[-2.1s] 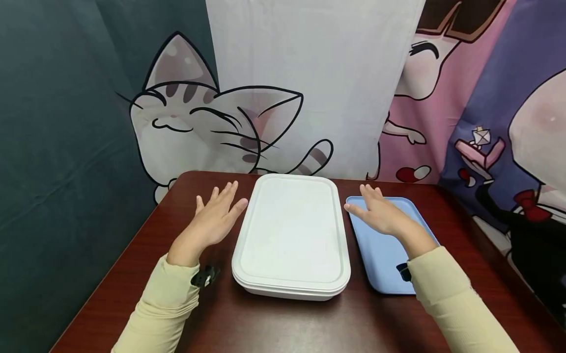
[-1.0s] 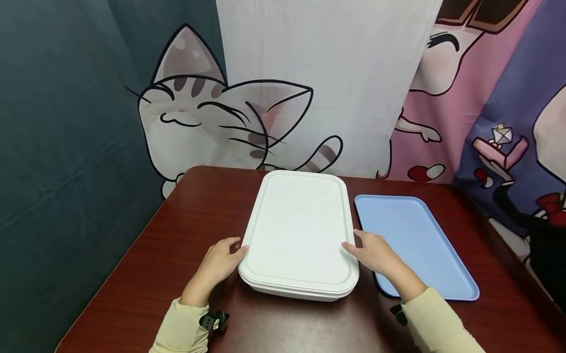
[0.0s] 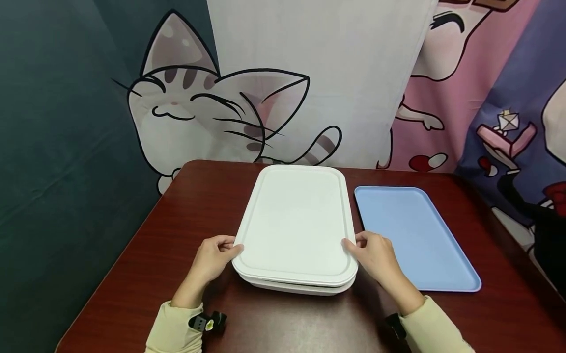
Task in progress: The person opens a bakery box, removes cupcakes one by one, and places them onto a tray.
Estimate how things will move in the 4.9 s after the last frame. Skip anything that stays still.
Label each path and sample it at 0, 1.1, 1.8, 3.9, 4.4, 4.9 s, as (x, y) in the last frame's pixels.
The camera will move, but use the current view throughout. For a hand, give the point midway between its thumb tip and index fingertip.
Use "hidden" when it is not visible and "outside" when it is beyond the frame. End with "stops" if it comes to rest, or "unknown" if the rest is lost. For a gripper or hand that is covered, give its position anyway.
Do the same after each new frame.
white box lid: (297, 222) (265, 210) (235, 214) (174, 240) (170, 246) (173, 250)
left hand: (238, 245) (197, 239) (163, 246) (99, 274) unknown
right hand: (349, 243) (315, 238) (284, 245) (215, 271) (210, 277) (209, 281)

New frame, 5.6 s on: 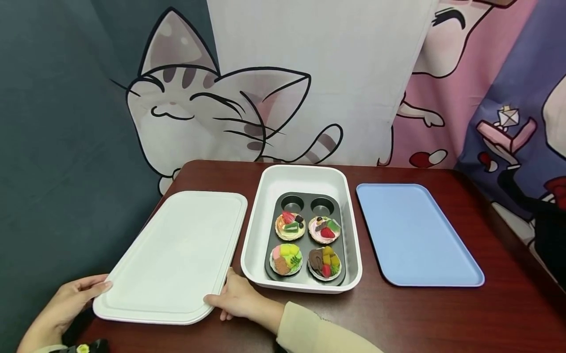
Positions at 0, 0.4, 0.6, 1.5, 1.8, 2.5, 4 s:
left hand: (107, 284) (98, 270) (96, 266) (137, 249) (162, 249) (225, 249) (246, 249)
right hand: (214, 284) (210, 282) (203, 285) (219, 278) (228, 272) (272, 247) (315, 266)

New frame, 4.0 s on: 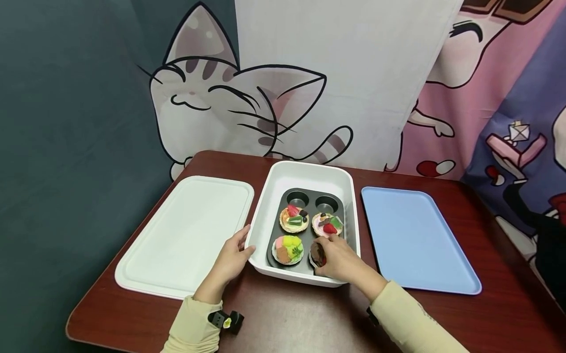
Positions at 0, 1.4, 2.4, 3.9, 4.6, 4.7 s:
cupcake with chocolate and fruit topping: (322, 254) (389, 221) (451, 248) (460, 263) stops
right hand: (315, 258) (381, 218) (448, 246) (446, 229) (406, 224) (400, 224)

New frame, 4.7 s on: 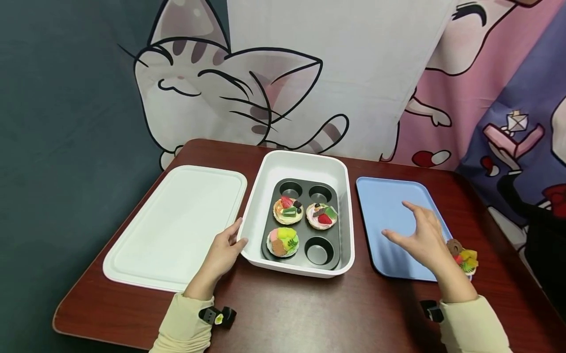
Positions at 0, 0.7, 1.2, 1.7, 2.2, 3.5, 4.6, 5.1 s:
right hand: (396, 217) (363, 220) (347, 222) (330, 226) (313, 229) (287, 239) (273, 241) (275, 243)

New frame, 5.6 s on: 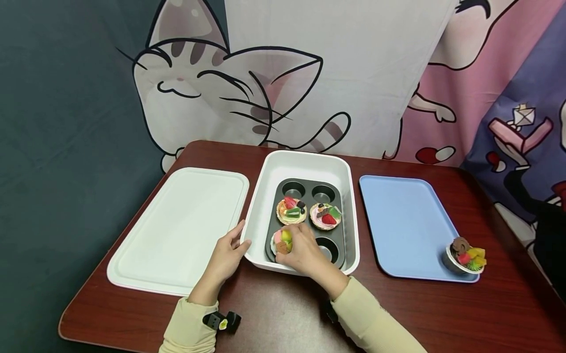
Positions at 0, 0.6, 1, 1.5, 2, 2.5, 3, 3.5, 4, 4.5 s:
cupcake with yellow, pink and green topping: (285, 241) (285, 241) (285, 229) (295, 233) (306, 230) (317, 229) (331, 229) (342, 229) (353, 226) (368, 226)
right hand: (279, 245) (280, 245) (280, 232) (289, 234) (301, 229) (310, 226) (326, 227) (338, 226) (350, 223) (366, 223)

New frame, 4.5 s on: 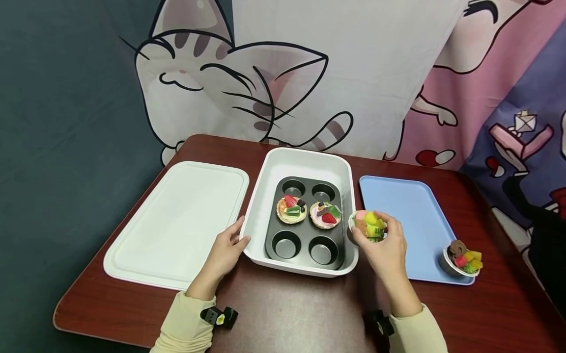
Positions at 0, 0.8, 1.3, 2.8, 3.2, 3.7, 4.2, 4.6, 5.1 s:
cupcake with yellow, pink and green topping: (369, 227) (387, 232) (396, 237) (404, 252) stops
right hand: (366, 223) (386, 229) (395, 233) (410, 236) (414, 230) (409, 225) (403, 222) (399, 219) (388, 218)

